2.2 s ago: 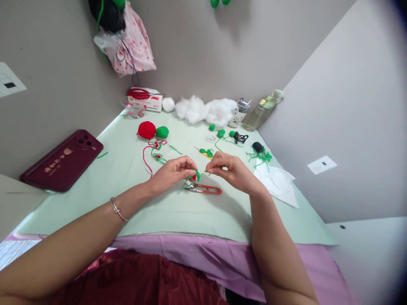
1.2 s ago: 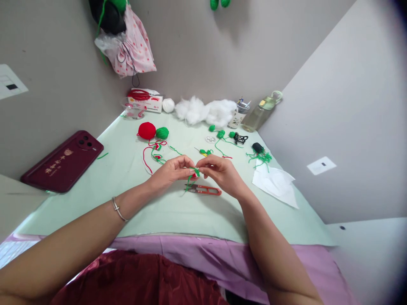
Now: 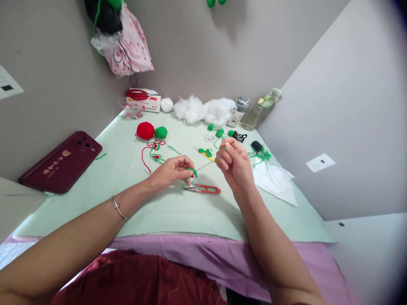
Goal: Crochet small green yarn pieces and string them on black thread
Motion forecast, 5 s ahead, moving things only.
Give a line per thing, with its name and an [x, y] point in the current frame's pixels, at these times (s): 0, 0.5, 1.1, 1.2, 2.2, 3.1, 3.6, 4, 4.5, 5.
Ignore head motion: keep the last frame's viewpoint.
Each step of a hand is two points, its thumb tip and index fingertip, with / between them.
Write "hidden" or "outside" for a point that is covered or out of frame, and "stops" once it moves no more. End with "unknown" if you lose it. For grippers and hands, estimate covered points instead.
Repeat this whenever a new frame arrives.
metal yarn needle: [224, 147] [205, 160] [209, 160] [211, 160] [209, 165] [202, 171] [201, 172] [202, 173] [197, 168] hidden
right hand: [223, 142]/[225, 147] [209, 159]/[208, 162] [211, 162]/[209, 163] [213, 162]/[212, 163] [211, 165]/[208, 166] [208, 168]/[207, 172] [207, 169]/[204, 173] [209, 169]/[205, 173] [200, 168]/[197, 169] [192, 170]/[189, 172]

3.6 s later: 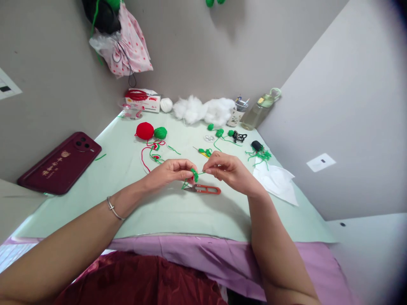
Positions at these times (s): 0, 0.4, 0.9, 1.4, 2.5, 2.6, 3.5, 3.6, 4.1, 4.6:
metal yarn needle: [201, 173] [201, 173] [197, 168] hidden [207, 159] [204, 160] [200, 167] [199, 167] [193, 166] [198, 162]
right hand: [206, 169]/[204, 173] [209, 169]/[205, 173] [200, 169]/[196, 170] [192, 170]/[189, 172] [210, 157]/[209, 159] [208, 159]/[206, 161] [207, 165]/[202, 169] [206, 166]/[201, 170] [198, 167]/[192, 165] [195, 172]/[186, 173]

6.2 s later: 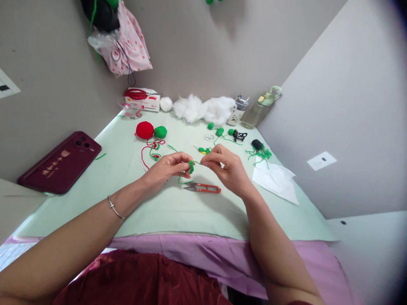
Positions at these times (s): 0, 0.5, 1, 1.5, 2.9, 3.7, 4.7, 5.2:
small green and red crochet piece: [191, 168] [192, 168] [191, 168] [192, 169] [190, 166] [191, 177] [191, 170] [189, 166]
metal yarn needle: [198, 163] [196, 163] [195, 164] [192, 163] [194, 162] hidden [211, 154] [198, 163]
left hand: [191, 164]/[193, 165] [192, 166]/[194, 167] [191, 165]/[193, 166] [193, 166]/[191, 168] [192, 163]/[193, 165] [195, 173]/[194, 175] [194, 166]/[195, 167] [191, 163]/[192, 165]
right hand: [206, 161]/[201, 165] [201, 164]/[196, 166] [203, 164]/[196, 165] [197, 164]/[191, 164] [195, 165]/[195, 165] [195, 169]/[190, 173] [214, 152]/[212, 154] [205, 161]/[200, 165]

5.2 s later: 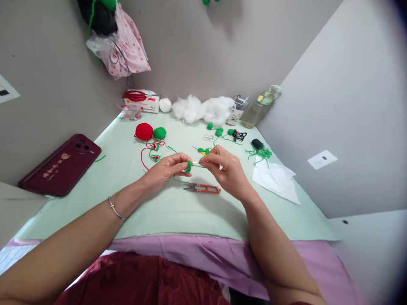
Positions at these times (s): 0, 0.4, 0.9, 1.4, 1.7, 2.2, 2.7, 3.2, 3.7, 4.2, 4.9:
small green and red crochet piece: [188, 167] [188, 167] [188, 169] [189, 169] [190, 170] [190, 174] [192, 177] [188, 168] [187, 164] [183, 160] [182, 162]
metal yarn needle: [196, 164] [197, 164] [197, 164] [194, 164] [191, 164] [198, 162] [204, 158] [215, 146] [209, 150] [194, 160] [192, 162]
left hand: [190, 164]/[191, 166] [190, 164]/[191, 167] [190, 165]/[191, 167] [191, 166]/[191, 166] [191, 168]/[187, 169] [194, 171]/[190, 173] [195, 173]/[191, 174] [190, 165]/[190, 166] [193, 164]/[193, 163] [188, 162]/[187, 159] [189, 164]/[189, 161]
right hand: [204, 162]/[199, 166] [205, 162]/[200, 167] [205, 163]/[200, 168] [197, 165]/[194, 164] [196, 167]/[188, 166] [198, 159]/[201, 164] [206, 149]/[207, 155] [219, 143]/[221, 148] [213, 147]/[212, 150] [200, 159]/[196, 162] [198, 163]/[195, 167]

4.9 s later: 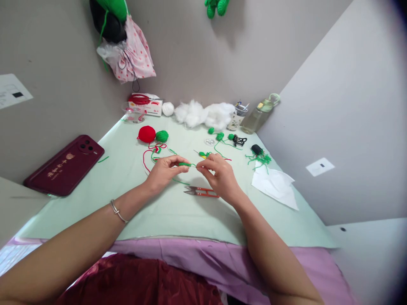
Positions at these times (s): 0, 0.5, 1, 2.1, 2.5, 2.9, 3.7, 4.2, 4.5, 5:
small green and red crochet piece: [184, 165] [187, 166] [188, 169] [194, 175] [194, 182] [192, 177] [190, 174] [191, 177] [188, 168] [182, 163]
left hand: [191, 168]/[190, 165] [193, 169]/[191, 165] [194, 172]/[192, 168] [197, 176]/[191, 172] [197, 181]/[191, 177] [197, 177]/[190, 175] [194, 172]/[188, 169] [197, 179]/[191, 175] [193, 169]/[190, 163] [185, 159]/[181, 158]
right hand: [199, 167]/[197, 171] [196, 167]/[194, 170] [193, 170]/[195, 172] [197, 164]/[197, 167] [192, 173]/[194, 178] [192, 168]/[192, 172] [197, 161]/[197, 164] [196, 158]/[200, 164] [202, 158]/[203, 165] [202, 183]/[198, 188]

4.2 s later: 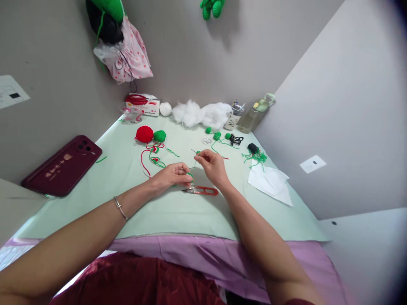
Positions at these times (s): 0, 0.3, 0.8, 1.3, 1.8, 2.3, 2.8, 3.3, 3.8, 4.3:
small green and red crochet piece: [189, 175] [185, 167] [179, 162] [185, 164] [188, 168] [187, 169] [184, 167] [190, 161] [201, 153] [203, 152]
metal yarn needle: [195, 161] [194, 161] [190, 167] hidden hidden hidden hidden hidden hidden hidden
orange thread snips: [202, 191] [202, 191] [201, 184] [200, 163] [198, 170] [199, 169] [203, 185] stops
left hand: [194, 178]/[189, 174] [190, 168]/[188, 162] [182, 158]/[179, 157] [186, 166]/[189, 158] [189, 171]/[193, 162] [189, 172]/[193, 162] [187, 169]/[189, 157] [183, 159]/[185, 154] [181, 165]/[179, 168] [165, 148]/[166, 150]
right hand: [194, 157]/[197, 162] [199, 157]/[200, 164] [199, 182]/[195, 186] [200, 162]/[193, 171] [196, 168]/[196, 179] [198, 167]/[198, 177] [189, 169]/[186, 165] [191, 161]/[189, 157] [202, 152]/[200, 151] [205, 149]/[203, 150]

